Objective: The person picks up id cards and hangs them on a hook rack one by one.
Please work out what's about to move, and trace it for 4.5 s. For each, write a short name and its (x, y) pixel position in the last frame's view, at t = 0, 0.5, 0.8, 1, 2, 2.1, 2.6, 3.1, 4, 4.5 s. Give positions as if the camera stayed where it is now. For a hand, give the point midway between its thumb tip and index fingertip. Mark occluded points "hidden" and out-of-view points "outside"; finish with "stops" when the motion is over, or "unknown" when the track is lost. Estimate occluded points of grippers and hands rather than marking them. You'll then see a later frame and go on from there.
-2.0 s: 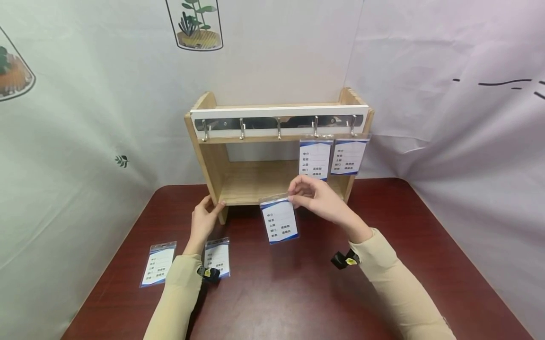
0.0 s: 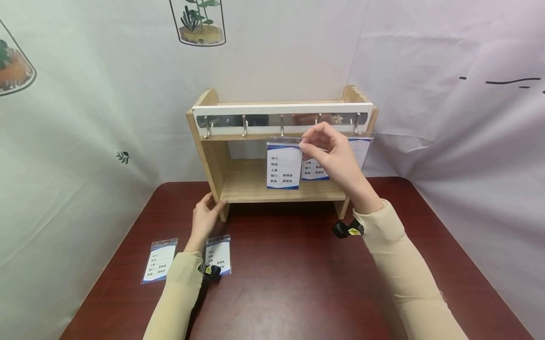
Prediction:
right hand: (299, 142) (298, 135) (298, 134) stops

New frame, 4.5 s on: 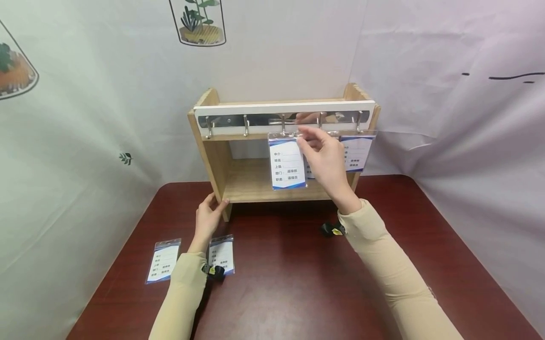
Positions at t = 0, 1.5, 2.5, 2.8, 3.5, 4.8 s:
right hand: (295, 132) (293, 138) (298, 143) (302, 145) (352, 153) (359, 184)

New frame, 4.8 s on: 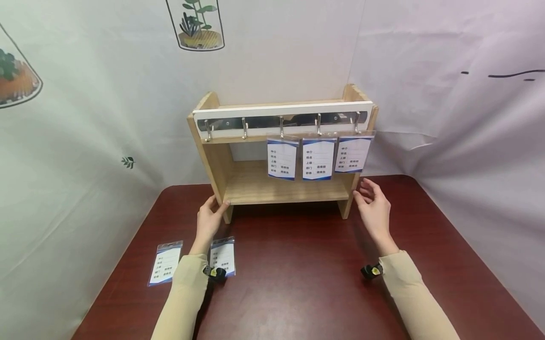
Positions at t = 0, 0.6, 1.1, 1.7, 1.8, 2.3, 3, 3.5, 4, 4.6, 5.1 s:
left hand: (219, 198) (219, 198) (219, 198) (219, 198) (220, 198) (214, 200) (205, 228) (208, 240) (211, 246) (213, 249) (212, 251)
right hand: (359, 185) (351, 188) stops

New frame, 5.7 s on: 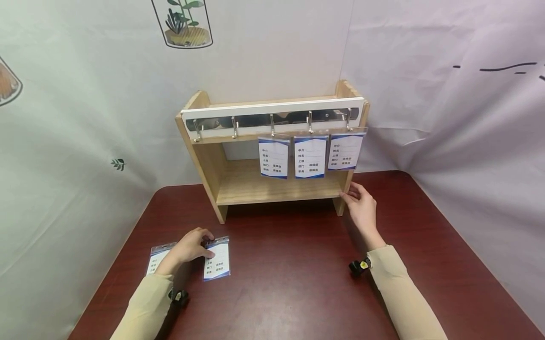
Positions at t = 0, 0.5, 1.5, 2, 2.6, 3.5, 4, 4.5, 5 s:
blue and white ID card in clear sleeve: (216, 259) (216, 258) (221, 235) (220, 223) (225, 206) (234, 182) (239, 169) (240, 162) (241, 165)
left hand: (207, 251) (206, 250) (203, 223) (203, 209) (208, 190) (216, 159) (218, 144) (219, 134) (220, 135)

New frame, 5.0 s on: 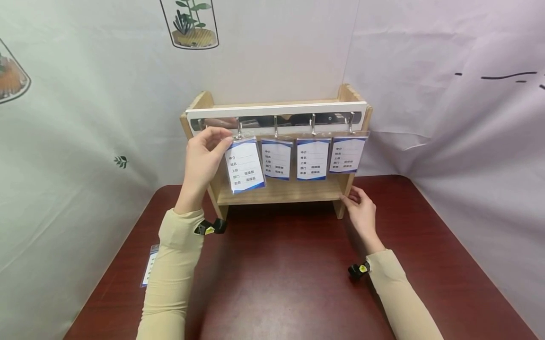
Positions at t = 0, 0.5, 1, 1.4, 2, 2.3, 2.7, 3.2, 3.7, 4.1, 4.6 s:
left hand: (225, 134) (225, 135) (226, 136) (227, 136) (227, 136) (227, 137) (228, 136) (226, 136) (223, 138) (220, 143) (206, 153)

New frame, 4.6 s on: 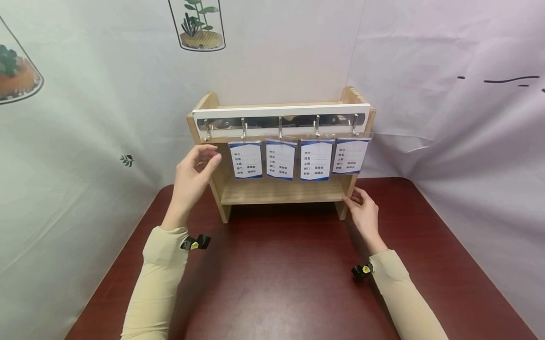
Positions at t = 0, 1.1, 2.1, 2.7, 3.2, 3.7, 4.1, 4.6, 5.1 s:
blue and white ID card in clear sleeve: (159, 262) (159, 262) (159, 262) (168, 258) (173, 258) (179, 257) (187, 258) (197, 251) (204, 245)
left hand: (212, 152) (139, 186) (143, 249) (146, 257) (156, 256) (165, 257) (173, 257) (183, 250) (189, 240)

